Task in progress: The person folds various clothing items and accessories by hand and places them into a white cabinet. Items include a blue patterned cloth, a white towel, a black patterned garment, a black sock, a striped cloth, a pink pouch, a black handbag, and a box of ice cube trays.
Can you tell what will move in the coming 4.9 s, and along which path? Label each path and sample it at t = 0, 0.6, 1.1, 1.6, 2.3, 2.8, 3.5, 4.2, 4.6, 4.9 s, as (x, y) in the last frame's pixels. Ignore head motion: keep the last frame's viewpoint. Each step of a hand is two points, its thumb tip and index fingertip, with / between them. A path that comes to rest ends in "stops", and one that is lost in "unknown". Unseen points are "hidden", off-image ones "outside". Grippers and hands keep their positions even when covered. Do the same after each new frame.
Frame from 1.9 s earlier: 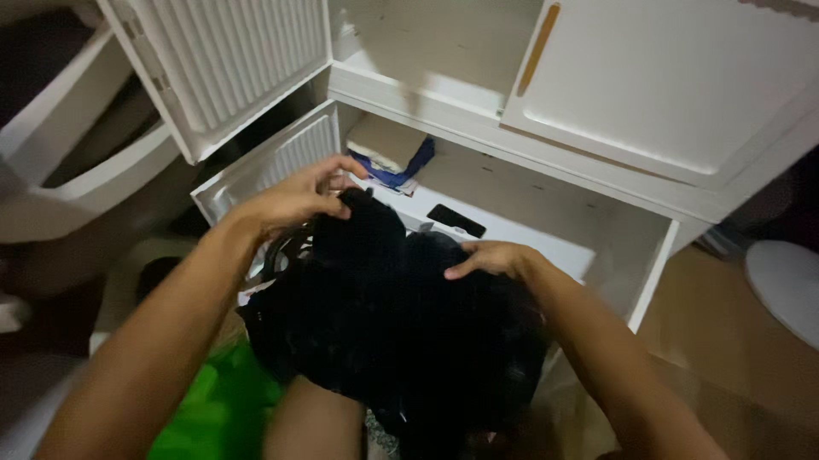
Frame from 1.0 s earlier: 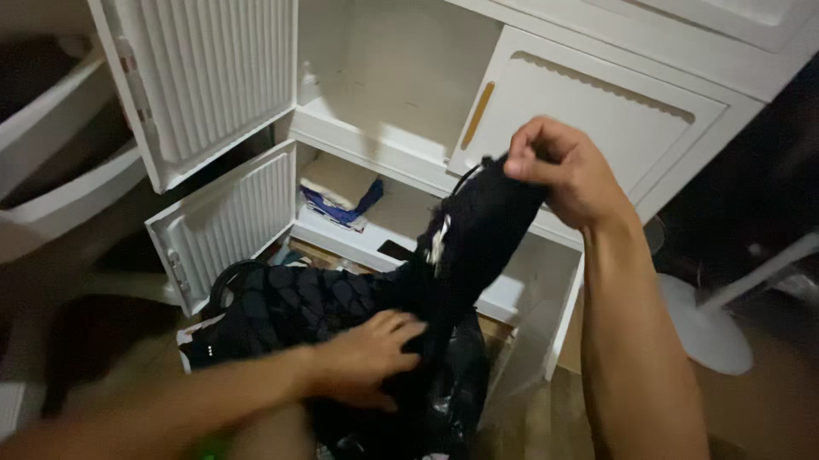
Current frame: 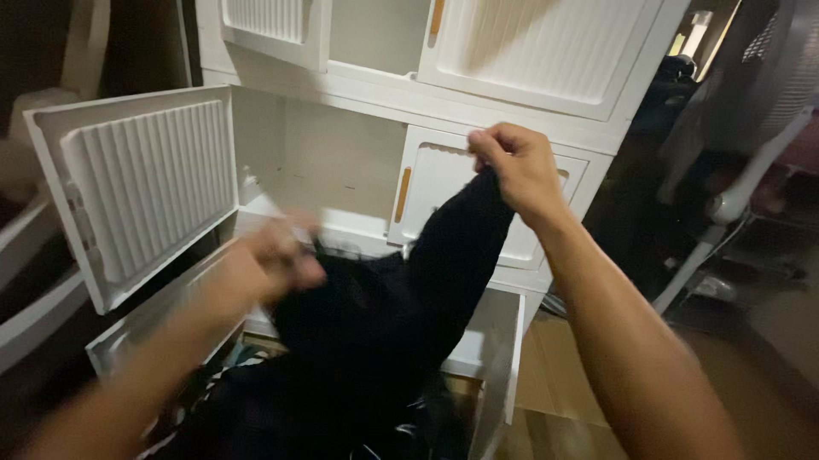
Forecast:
black patterned garment: (390, 313) (365, 273) (323, 277) (368, 287) (357, 247) (362, 271) outside (324, 453) stops
left hand: (299, 263)/(314, 239) (242, 163)/(251, 104) (266, 102)/(240, 87) (363, 101)/(357, 106) (376, 101)/(379, 79) (325, 211)/(332, 187) outside outside outside/(281, 459) outside
right hand: (473, 135)/(471, 149) (510, 159)/(503, 142) (496, 139)/(496, 130) (410, 76)/(426, 60) (420, 90)/(415, 73) unknown

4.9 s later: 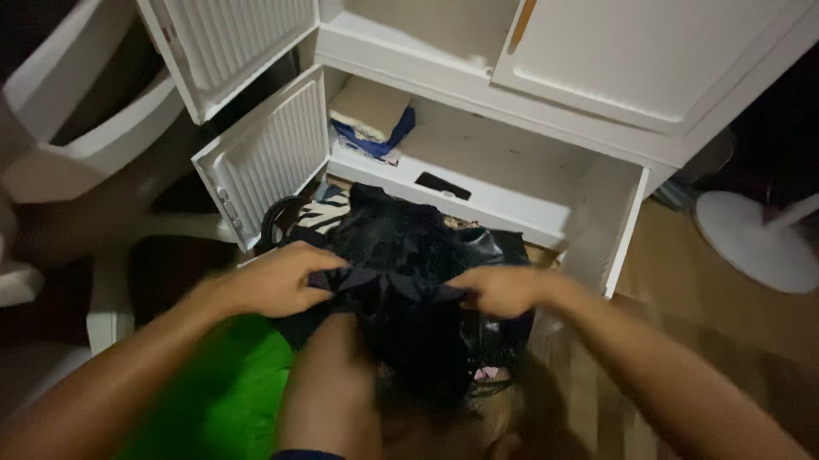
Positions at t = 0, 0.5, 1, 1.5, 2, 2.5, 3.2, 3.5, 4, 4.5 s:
black patterned garment: (403, 281) (399, 266) (396, 284) (402, 292) (420, 264) (426, 254) (426, 247) (426, 201) (408, 181) (385, 151)
left hand: (326, 298)/(350, 279) (346, 204)/(342, 195) (382, 256)/(348, 216) (385, 256)/(384, 245) (399, 185)/(362, 138) (402, 202)/(420, 210) (376, 220)/(390, 240) (397, 199)/(415, 202) (374, 187)/(390, 185) (356, 157)/(368, 156)
right hand: (476, 310)/(446, 295) (458, 229)/(456, 217) (394, 250)/(400, 220) (399, 264)/(417, 210) (453, 210)/(436, 204) (462, 203)/(438, 206) (477, 214)/(455, 207) (468, 202)/(443, 191) (450, 176)/(423, 171) (453, 192)/(436, 191)

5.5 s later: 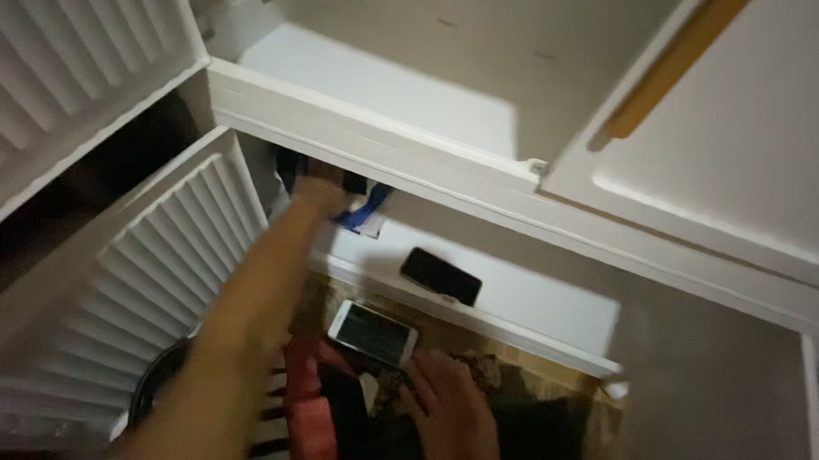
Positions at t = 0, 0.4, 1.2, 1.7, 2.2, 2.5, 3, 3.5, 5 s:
black patterned garment: (307, 169) (320, 212) stops
small black cloth with white logo: outside outside outside outside outside outside outside outside (434, 280)
left hand: (365, 197)/(351, 157) (327, 343)/(331, 302) outside outside outside/(335, 436) outside outside/(348, 422) (342, 440)/(358, 408) (377, 281)/(364, 287)
right hand: (467, 363)/(435, 359) (441, 358)/(420, 346) outside outside outside/(352, 437) outside/(383, 434) outside outside/(392, 421) (466, 386)/(444, 369)

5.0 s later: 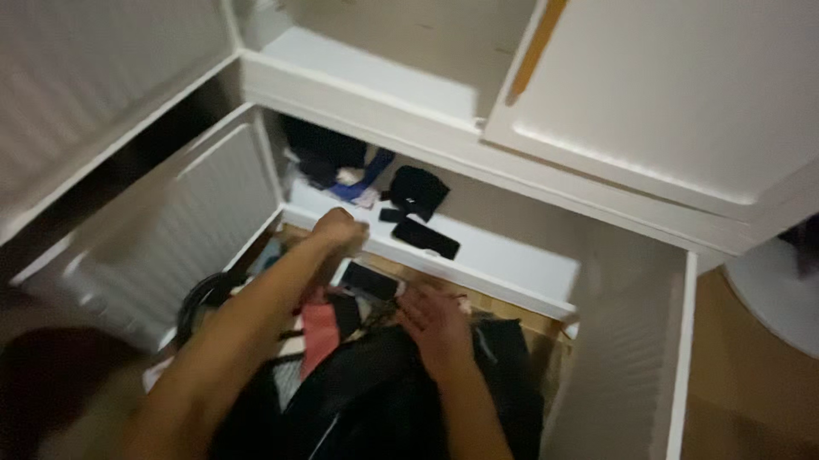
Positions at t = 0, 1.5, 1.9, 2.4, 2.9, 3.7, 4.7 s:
small plain black cloth: (253, 406) (322, 339) (345, 349) (348, 298) (310, 293) (357, 292) (406, 274)
left hand: (368, 226)/(357, 235) (261, 324)/(233, 287) (309, 354)/(330, 325) (332, 304)/(337, 277) (337, 205)/(338, 190) (376, 188)/(374, 181) (217, 245)/(236, 221)
right hand: (440, 289)/(424, 286) (339, 344)/(329, 318) (371, 336)/(347, 316) (397, 254)/(398, 235) (378, 253)/(378, 193) (402, 211)/(404, 209) (635, 138)/(623, 151)

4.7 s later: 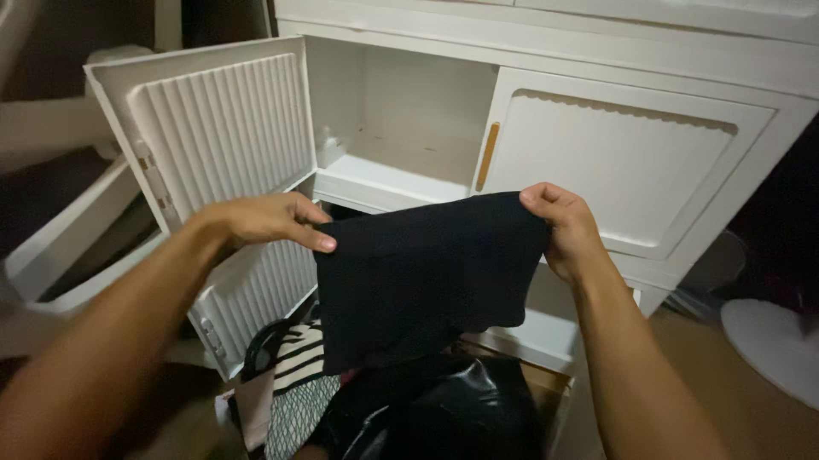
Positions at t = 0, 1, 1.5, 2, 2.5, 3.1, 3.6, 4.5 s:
small plain black cloth: (422, 275) (423, 281) (444, 273) (409, 265) (409, 264) (423, 263) (446, 278) (442, 267)
left hand: (326, 253)/(327, 250) (346, 295)/(357, 265) (323, 270)/(333, 260) (323, 223)/(327, 208) (336, 199)/(348, 200) (397, 200)/(408, 211) (438, 234)/(436, 213) (415, 264)/(434, 239)
right hand: (527, 192)/(525, 199) (532, 210)/(517, 214) (528, 219)/(525, 230) (521, 227)/(516, 239) (526, 236)/(524, 242) (485, 220)/(474, 217) (442, 217)/(448, 204) (462, 204)/(465, 213)

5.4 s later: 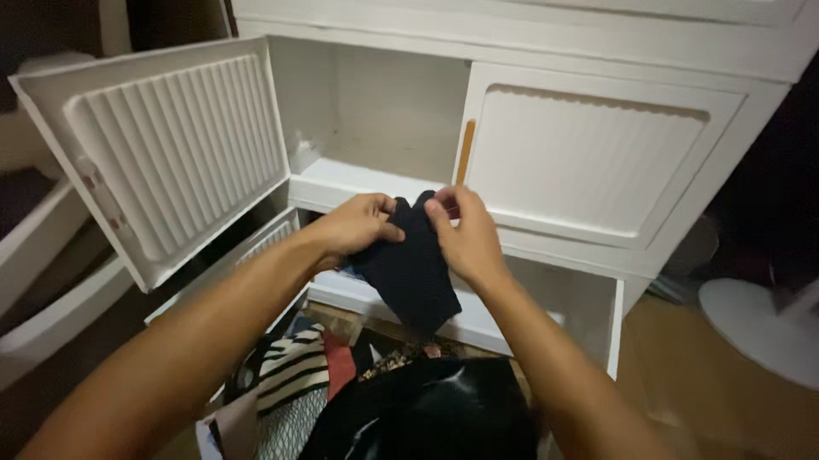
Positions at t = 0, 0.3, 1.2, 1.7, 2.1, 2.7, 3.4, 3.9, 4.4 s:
small plain black cloth: (409, 268) (417, 275) (401, 295) (404, 274) (394, 253) stops
black and white striped cloth with red panel: (294, 371) (294, 371) (294, 371) (294, 371) (294, 371) (294, 371) (338, 332) (351, 324) (352, 323)
left hand: (403, 235)/(408, 220) (412, 236)/(428, 221) (397, 295)/(404, 294) (399, 270)/(400, 271) (380, 286)/(368, 288) (341, 403)/(323, 343) (361, 243)/(359, 238) (359, 369)/(358, 336) (403, 345)/(393, 345)
right hand: (430, 204)/(441, 196) (413, 223)/(414, 202) (468, 270)/(468, 267) (494, 284)/(494, 291) (498, 287)/(493, 292) (457, 298)/(456, 293) (425, 337)/(420, 282) (456, 326)/(450, 304) (471, 331)/(463, 302)

